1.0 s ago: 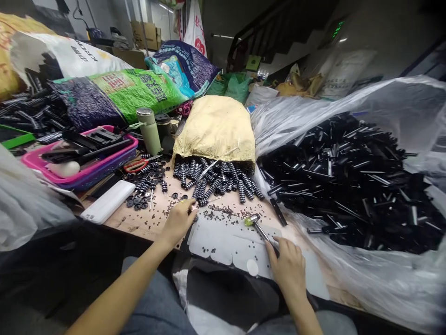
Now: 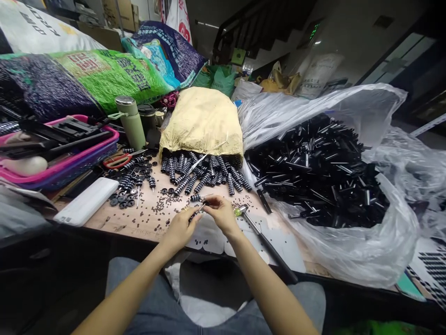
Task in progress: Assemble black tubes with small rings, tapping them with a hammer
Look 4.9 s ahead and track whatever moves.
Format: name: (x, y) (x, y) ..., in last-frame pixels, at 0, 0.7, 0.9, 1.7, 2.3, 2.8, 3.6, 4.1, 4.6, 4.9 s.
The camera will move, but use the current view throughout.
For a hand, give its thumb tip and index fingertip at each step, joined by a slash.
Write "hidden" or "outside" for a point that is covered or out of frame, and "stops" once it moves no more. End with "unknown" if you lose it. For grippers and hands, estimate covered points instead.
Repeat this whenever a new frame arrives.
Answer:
black and silver ringed roller: (196, 213) (151, 218) (146, 218) (142, 215) (145, 215) (172, 216) (206, 221) (196, 222) (95, 238) (128, 219)
left hand: (199, 214)/(203, 208) (160, 215)/(163, 212) (155, 213)/(157, 208) (150, 211)/(153, 204) (152, 209)/(154, 204) (178, 214)/(179, 205) (212, 221)/(214, 209) (197, 210)/(197, 202) (89, 220)/(98, 218) (138, 215)/(141, 208)
right hand: (204, 205)/(205, 200) (173, 194)/(169, 193) (169, 194)/(166, 193) (158, 201)/(154, 193) (175, 194)/(170, 191) (182, 209)/(175, 203) (218, 219)/(209, 210) (225, 212)/(220, 207) (131, 202)/(129, 206) (148, 208)/(147, 205)

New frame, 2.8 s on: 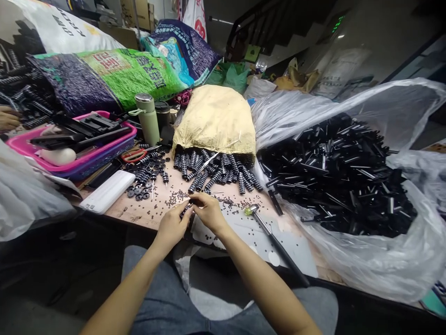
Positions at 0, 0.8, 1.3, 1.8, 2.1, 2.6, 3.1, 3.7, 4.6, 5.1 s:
black and silver ringed roller: (185, 210) (218, 218) (208, 218) (116, 226) (145, 210) (232, 226) (233, 225) (233, 224) (232, 239) (239, 232)
black plastic tube casing: (275, 203) (275, 203) (275, 203) (275, 203) (275, 203) (275, 203) (276, 204) (239, 231) (235, 236) (239, 230)
left hand: (191, 209)/(192, 200) (224, 218)/(225, 207) (209, 206)/(209, 199) (112, 209)/(118, 208) (154, 207)/(156, 201) (237, 227)/(239, 218) unknown
right hand: (195, 205)/(188, 198) (230, 216)/(221, 207) (238, 210)/(232, 205) (147, 195)/(145, 199) (162, 202)/(161, 198) (243, 226)/(238, 220) (278, 212)/(275, 208) (232, 251)/(251, 210) (234, 265)/(243, 212) (232, 249)/(245, 213)

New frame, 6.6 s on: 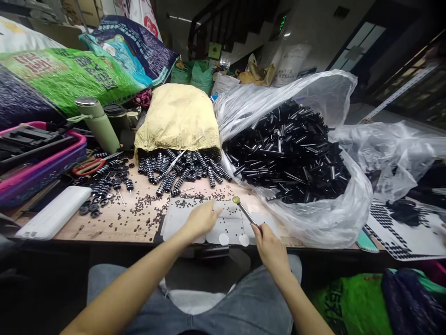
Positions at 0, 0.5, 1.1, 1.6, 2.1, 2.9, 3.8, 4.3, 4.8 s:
small hammer with yellow-green tip: (251, 221) (261, 233) (261, 233) (261, 233) (261, 233) (261, 233) (261, 233) (261, 233) (247, 223)
black and silver ringed roller: hidden hidden (202, 211) (190, 208) (191, 212) (195, 220) (197, 227) (202, 231) (206, 219)
black plastic tube casing: hidden hidden (215, 194) (213, 197) (204, 218) (207, 223) (205, 232) (207, 229) (208, 218)
black plastic tube casing: hidden (242, 171) (242, 191) stops
left hand: (219, 206)/(216, 200) (216, 178)/(215, 172) (214, 202)/(210, 203) (200, 206)/(194, 200) (205, 211)/(198, 211) (204, 218)/(197, 223) (203, 209)/(206, 206) (211, 213)/(214, 212) (202, 223)/(211, 216)
right hand: (252, 228)/(257, 236) (238, 177)/(244, 167) (213, 212)/(211, 216) (221, 201)/(215, 199) (200, 240)/(206, 198) (212, 221)/(201, 214) (199, 261)/(209, 207) (204, 247)/(211, 207) (251, 229)/(254, 233)

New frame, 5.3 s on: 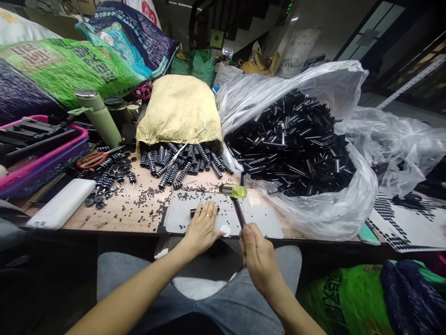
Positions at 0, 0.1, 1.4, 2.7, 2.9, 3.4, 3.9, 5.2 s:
small hammer with yellow-green tip: (241, 219) (222, 228) (249, 229) (249, 229) (249, 229) (249, 229) (249, 229) (245, 215)
black plastic tube casing: (243, 181) (243, 181) (226, 183) (219, 219) (208, 221) (206, 220) (213, 214) (217, 249)
black and silver ringed roller: hidden hidden (200, 190) (193, 209) (196, 216) (201, 221) (210, 215) (217, 250)
left hand: (221, 229)/(217, 207) (221, 232)/(219, 209) (211, 187)/(208, 182) (198, 192)/(202, 188) (203, 193)/(208, 192) (210, 196)/(211, 206) (213, 218)/(217, 204) (204, 202)/(203, 198)
right hand: (243, 232)/(238, 243) (224, 235)/(221, 245) (227, 196)/(229, 192) (212, 241)/(221, 203) (202, 246)/(214, 197) (201, 240)/(210, 198) (211, 226)/(218, 203) (245, 220)/(247, 227)

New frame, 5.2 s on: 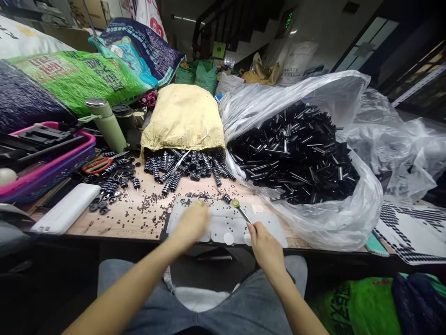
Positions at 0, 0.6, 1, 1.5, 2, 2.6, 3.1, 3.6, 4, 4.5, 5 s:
small hammer with yellow-green tip: (249, 222) (265, 232) (265, 232) (265, 232) (265, 232) (265, 232) (259, 224) (218, 236) (251, 225) (260, 242) (260, 242)
black and silver ringed roller: hidden (193, 183) (210, 201) (206, 215) (210, 222) (217, 221) (211, 218) (203, 221) (217, 253) hidden hidden
black plastic tube casing: hidden (251, 186) (219, 211) (218, 223) (216, 219) (219, 219) (214, 216) (203, 220) (217, 256) hidden hidden
black and silver ringed roller: hidden (168, 180) (168, 180) (168, 180) (168, 180) (168, 180) (168, 180) (168, 180) (168, 180) (187, 185) (214, 207)
black plastic tube casing: hidden hidden hidden hidden hidden hidden hidden hidden hidden (260, 180) (224, 216)
left hand: (208, 209)/(206, 204) (197, 188)/(195, 180) (225, 205)/(218, 207) (211, 197)/(216, 197) (218, 203)/(220, 200) (218, 222)/(222, 208) (203, 222)/(215, 214) (219, 235)/(221, 216) (196, 191)/(196, 187) (191, 185)/(191, 181) (228, 208)/(220, 208)
right hand: (248, 227)/(251, 235) (249, 186)/(248, 189) (214, 224)/(223, 188) (208, 255)/(223, 198) (205, 245)/(224, 200) (212, 231)/(218, 206) (256, 232)/(254, 238) (220, 243)/(220, 251) (250, 230)/(252, 237) (253, 178)/(254, 176) (219, 235)/(226, 202)

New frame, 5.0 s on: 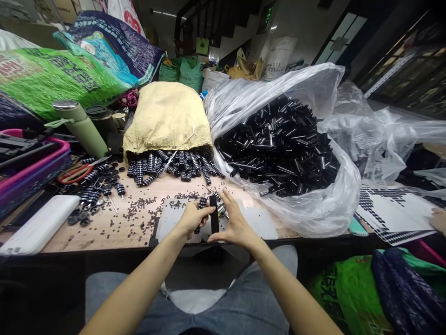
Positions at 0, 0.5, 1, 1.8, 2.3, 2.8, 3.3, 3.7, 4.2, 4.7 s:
small hammer with yellow-green tip: (244, 234) (244, 234) (244, 234) (244, 234) (244, 234) (232, 236) (209, 225) (203, 215) (192, 214) (200, 204)
black and silver ringed roller: (201, 207) (195, 208) (199, 201) (198, 226) (207, 218) (204, 221) (194, 216) (193, 209) (192, 209) hidden
black plastic tube casing: (214, 215) (214, 221) (218, 232) (203, 224) (210, 216) (207, 219) (195, 215) (195, 208) (194, 207) hidden
left hand: (217, 206)/(209, 208) (200, 210)/(200, 201) (205, 203)/(206, 196) (205, 200)/(208, 208) (205, 224)/(211, 213) (202, 228)/(211, 218) (217, 229)/(214, 208) (215, 215)/(212, 200) (213, 214)/(215, 199) (210, 202)/(214, 193)
right hand: (209, 235)/(215, 201) (204, 248)/(217, 202) (212, 252)/(221, 211) (195, 253)/(206, 201) (210, 232)/(216, 209) (239, 234)/(239, 245) (217, 232)/(215, 247) (212, 220)/(210, 230) (202, 215)/(202, 219) (204, 207)/(207, 213)

